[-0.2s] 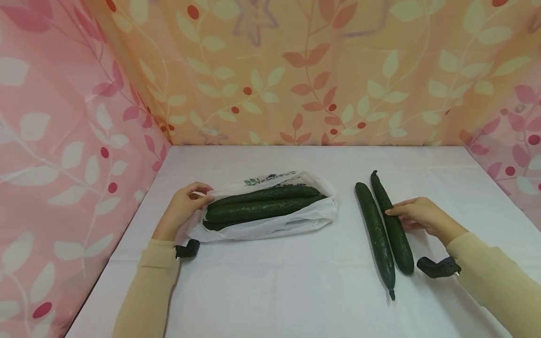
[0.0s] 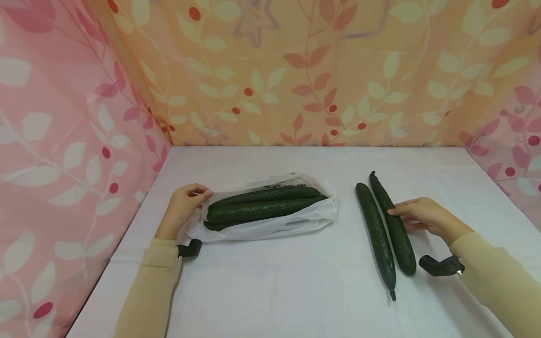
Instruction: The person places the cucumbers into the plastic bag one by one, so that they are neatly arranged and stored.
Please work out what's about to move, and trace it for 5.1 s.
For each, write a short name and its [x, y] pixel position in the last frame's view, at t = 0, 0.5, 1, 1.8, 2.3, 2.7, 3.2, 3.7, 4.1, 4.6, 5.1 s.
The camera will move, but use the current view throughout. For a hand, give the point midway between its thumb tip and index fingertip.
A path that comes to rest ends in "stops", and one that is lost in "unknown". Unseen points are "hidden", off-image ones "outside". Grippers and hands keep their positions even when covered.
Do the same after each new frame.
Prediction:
long dark green cucumber: [394, 224] [383, 201] [340, 187] [272, 174] [254, 186] [258, 198] stops
right hand: [392, 211] [379, 194] [336, 186] [275, 174] [257, 186] [259, 198] [281, 190] [345, 200] [366, 212] [378, 219] [378, 226]

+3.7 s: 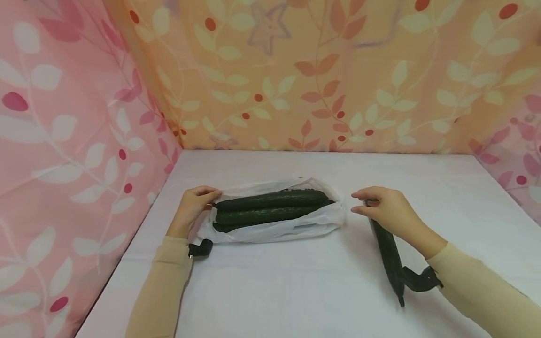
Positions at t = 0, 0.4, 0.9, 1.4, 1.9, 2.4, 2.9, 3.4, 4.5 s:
long dark green cucumber: [387, 246] [387, 246] [387, 246] [387, 246] [387, 244] [387, 244] [389, 245] [369, 201] [269, 153]
right hand: [352, 204] [373, 216] [385, 224] [386, 231] [385, 231] [385, 230] [386, 229] [366, 196] [276, 156]

